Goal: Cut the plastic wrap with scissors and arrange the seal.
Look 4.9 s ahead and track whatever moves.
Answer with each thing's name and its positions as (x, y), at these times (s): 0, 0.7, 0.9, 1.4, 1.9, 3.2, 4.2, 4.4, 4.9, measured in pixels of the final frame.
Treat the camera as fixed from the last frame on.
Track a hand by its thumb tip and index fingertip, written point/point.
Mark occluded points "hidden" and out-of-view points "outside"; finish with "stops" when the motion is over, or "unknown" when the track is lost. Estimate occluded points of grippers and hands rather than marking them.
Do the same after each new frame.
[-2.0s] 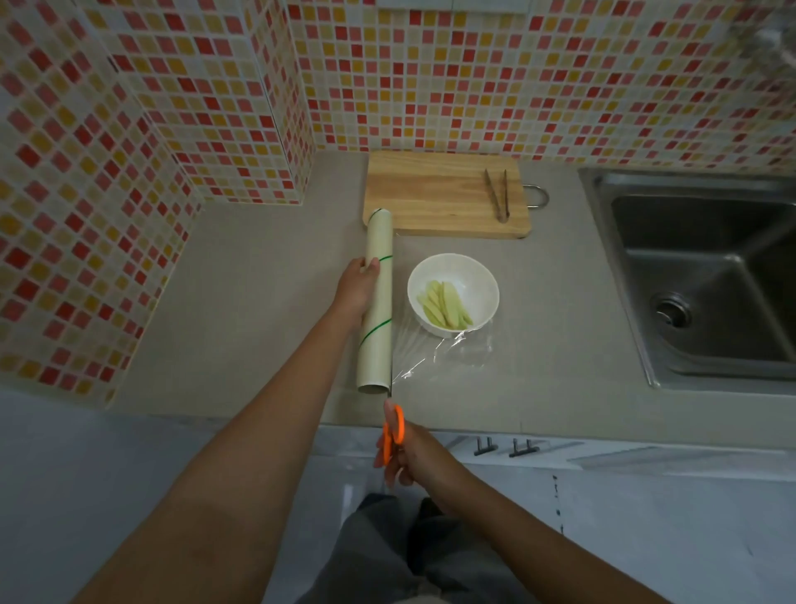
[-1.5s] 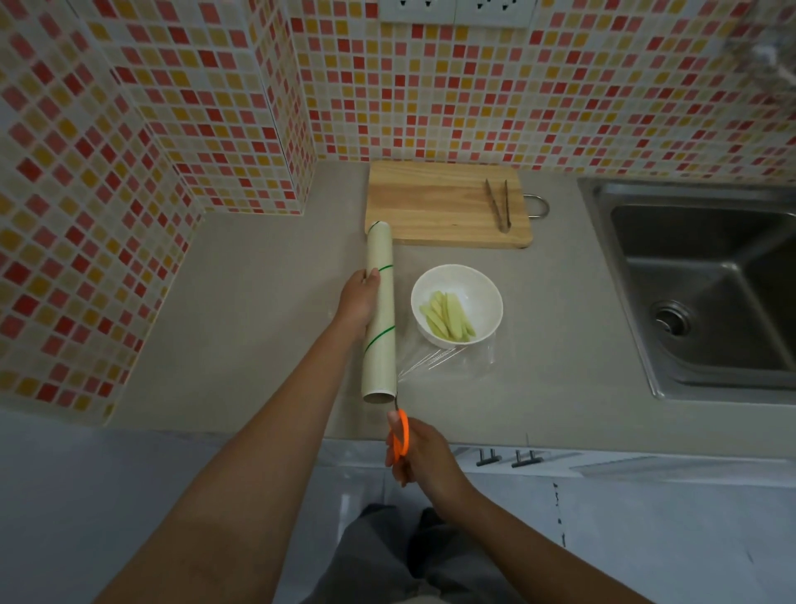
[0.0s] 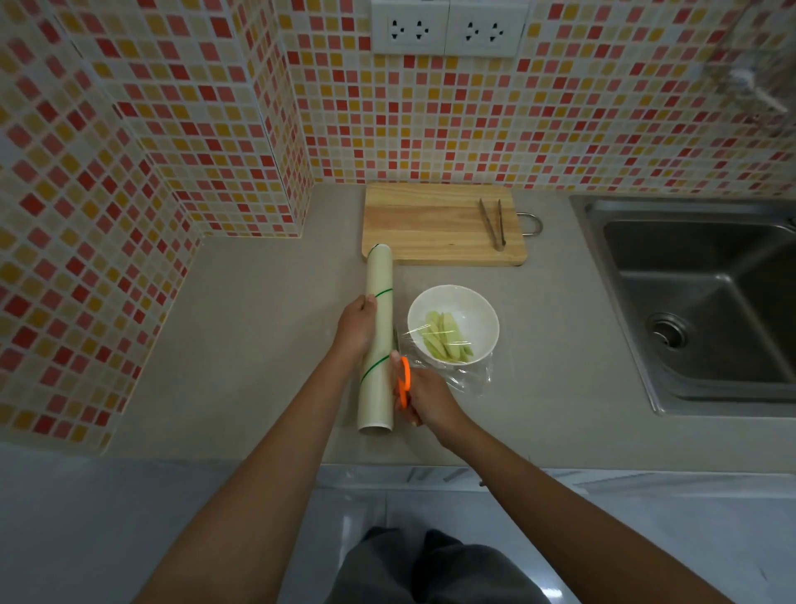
roll of plastic wrap: (378, 335) (377, 337) (378, 336) (378, 335) (379, 338) (357, 358) (350, 355) stops
orange-handled scissors: (403, 365) (400, 324) (400, 313) (402, 282) (408, 263) (530, 334) (547, 336) stops
clear sheet of plastic wrap: (448, 341) (448, 341) (448, 341) (448, 341) (448, 341) (448, 341) (448, 341) (469, 309) (487, 299)
left hand: (371, 295)/(382, 311) (369, 296)/(382, 314) (369, 297)/(381, 314) (370, 294)/(384, 314) (372, 296)/(389, 308) (359, 321)/(350, 329) (402, 280)/(390, 289) (409, 281)/(419, 311) (417, 286)/(428, 304)
right hand: (391, 353)/(400, 396) (391, 310)/(396, 358) (391, 301)/(395, 345) (394, 270)/(396, 309) (399, 256)/(406, 294) (530, 350)/(537, 359) (502, 281)/(490, 297) (485, 288)/(470, 292) (485, 293)/(472, 293)

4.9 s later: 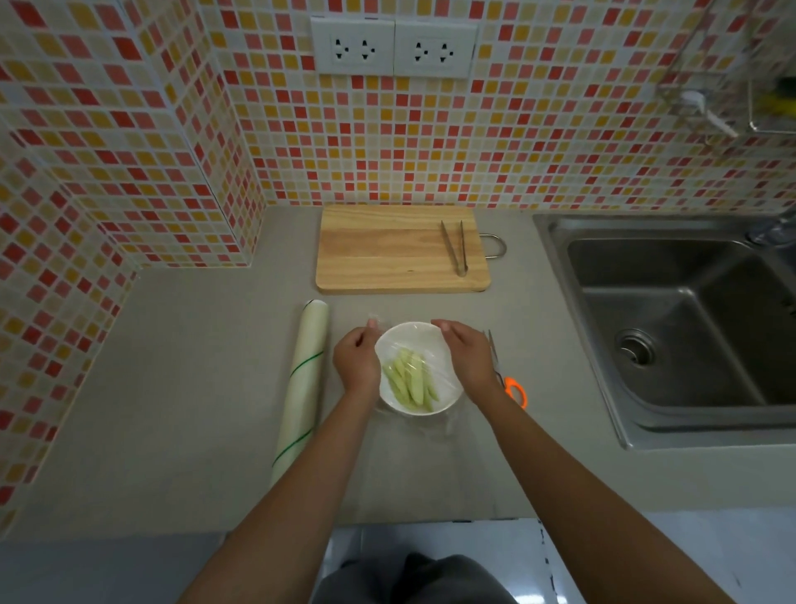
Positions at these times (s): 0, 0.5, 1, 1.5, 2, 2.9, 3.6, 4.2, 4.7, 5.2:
white bowl of green vegetable slices: (418, 367) (417, 367) (418, 369) (421, 369) (429, 369) (432, 373) stops
clear sheet of plastic wrap: (418, 375) (419, 372) (419, 372) (423, 373) (431, 372) (434, 376) stops
left hand: (371, 321)/(383, 341) (363, 327)/(380, 340) (370, 341)/(383, 329) (387, 344)/(398, 342) (366, 316)/(375, 311) (387, 311)/(403, 304) (372, 330)/(383, 373) (366, 343)/(375, 360) (361, 343)/(364, 338) (384, 337)/(380, 323)
right hand: (444, 327)/(431, 327) (451, 331)/(435, 327) (450, 330)/(434, 327) (451, 331)/(435, 329) (462, 329)/(449, 327) (466, 314)/(457, 339) (451, 332)/(446, 355) (454, 334)/(449, 352) (462, 334)/(440, 344) (457, 337)/(435, 352)

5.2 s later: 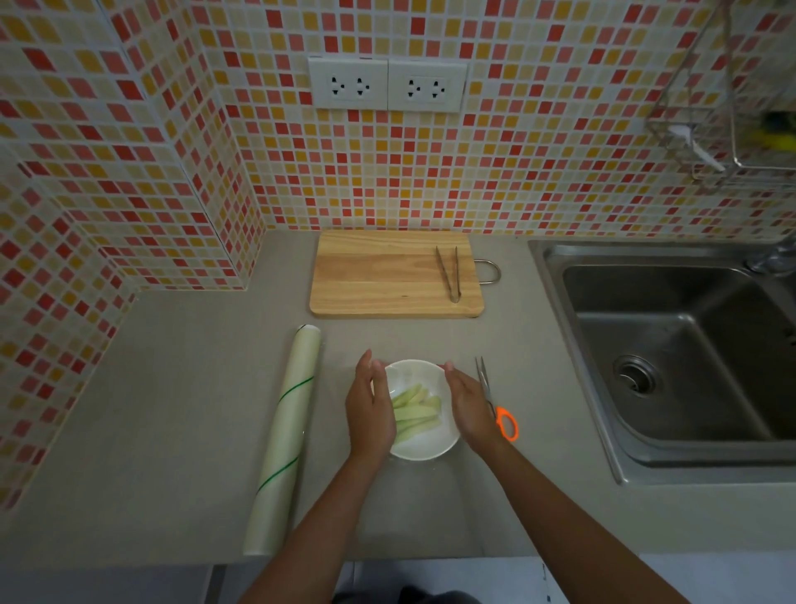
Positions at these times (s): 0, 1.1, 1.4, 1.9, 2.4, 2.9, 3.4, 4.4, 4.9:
left hand: (372, 364)/(370, 349) (356, 350)/(367, 334) (351, 366)/(371, 359) (347, 366)/(369, 355) (357, 348)/(388, 353) (357, 334)/(386, 338) (355, 385)/(376, 377) (335, 351)/(348, 341) (357, 359)/(385, 359)
right hand: (447, 365)/(425, 379) (439, 347)/(417, 357) (435, 358)/(407, 373) (456, 346)/(422, 355) (434, 356)/(404, 372) (448, 365)/(420, 375) (427, 345)/(403, 365) (454, 352)/(424, 363) (432, 355)/(408, 375)

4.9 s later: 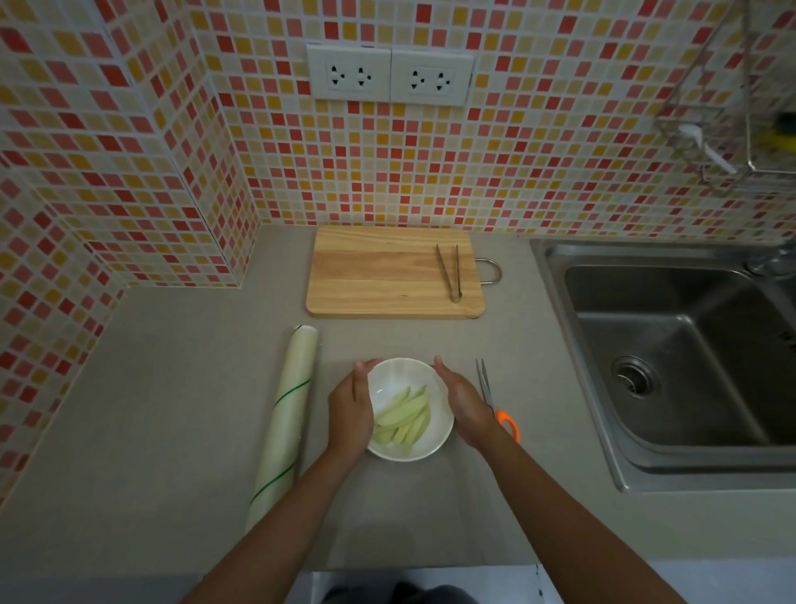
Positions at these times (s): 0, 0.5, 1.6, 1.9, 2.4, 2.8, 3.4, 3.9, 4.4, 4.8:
white bowl of green vegetable slices: (405, 408) (405, 396) (407, 390) (406, 390) (404, 393) (401, 393) (394, 397) (389, 407) (382, 410) (389, 408)
clear sheet of plastic wrap: (405, 408) (405, 396) (407, 390) (406, 390) (404, 393) (401, 393) (394, 397) (389, 407) (382, 410) (389, 408)
left hand: (356, 363)/(384, 362) (366, 328)/(378, 323) (318, 367)/(345, 357) (343, 360)/(379, 352) (346, 353)/(380, 357) (342, 360)/(373, 359) (321, 386)/(323, 373) (324, 378)/(352, 368) (313, 382)/(348, 372) (325, 378)/(354, 372)
right hand: (433, 358)/(408, 378) (445, 365)/(424, 371) (463, 359)/(440, 362) (450, 358)/(422, 366) (434, 331)/(399, 364) (436, 325)/(403, 350) (463, 348)/(427, 347) (432, 358)/(413, 373) (422, 359)/(413, 376) (420, 366)/(421, 367)

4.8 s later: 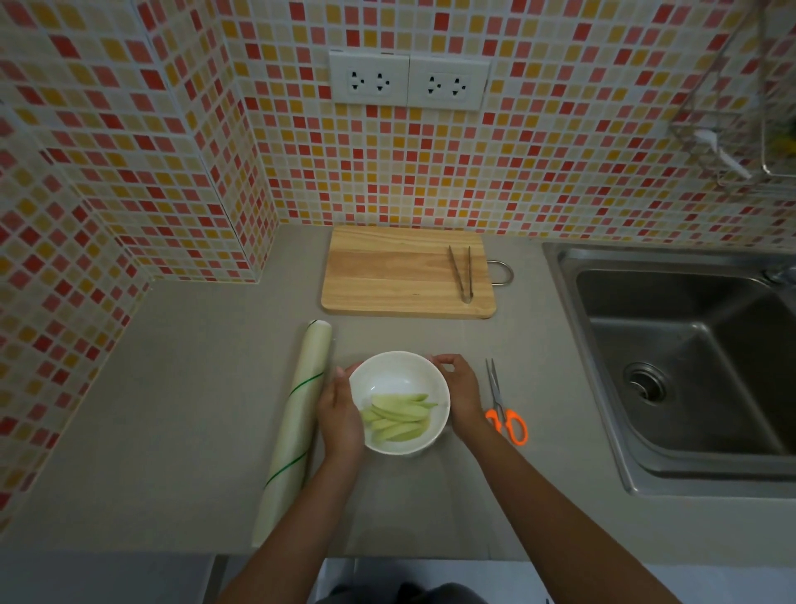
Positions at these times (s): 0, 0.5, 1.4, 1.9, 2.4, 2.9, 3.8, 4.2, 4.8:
white bowl of green vegetable slices: (399, 402) (402, 386) (411, 389) (404, 389) (413, 394) (414, 387) (417, 387) (420, 384) (414, 372)
clear sheet of plastic wrap: (399, 402) (402, 386) (411, 389) (404, 389) (413, 394) (414, 387) (417, 387) (420, 384) (414, 372)
left hand: (339, 370)/(366, 366) (340, 348)/(372, 349) (351, 347)/(384, 349) (347, 368)/(367, 362) (353, 363)/(380, 361) (338, 327)/(364, 323) (364, 326)/(399, 330) (363, 336)/(405, 346) (348, 342)/(390, 338)
right hand: (430, 363)/(432, 363) (476, 346)/(439, 352) (473, 336)/(414, 355) (478, 366)/(439, 357) (466, 349)/(429, 352) (485, 342)/(450, 352) (465, 347)/(429, 357) (484, 331)/(431, 344) (478, 346)/(432, 342)

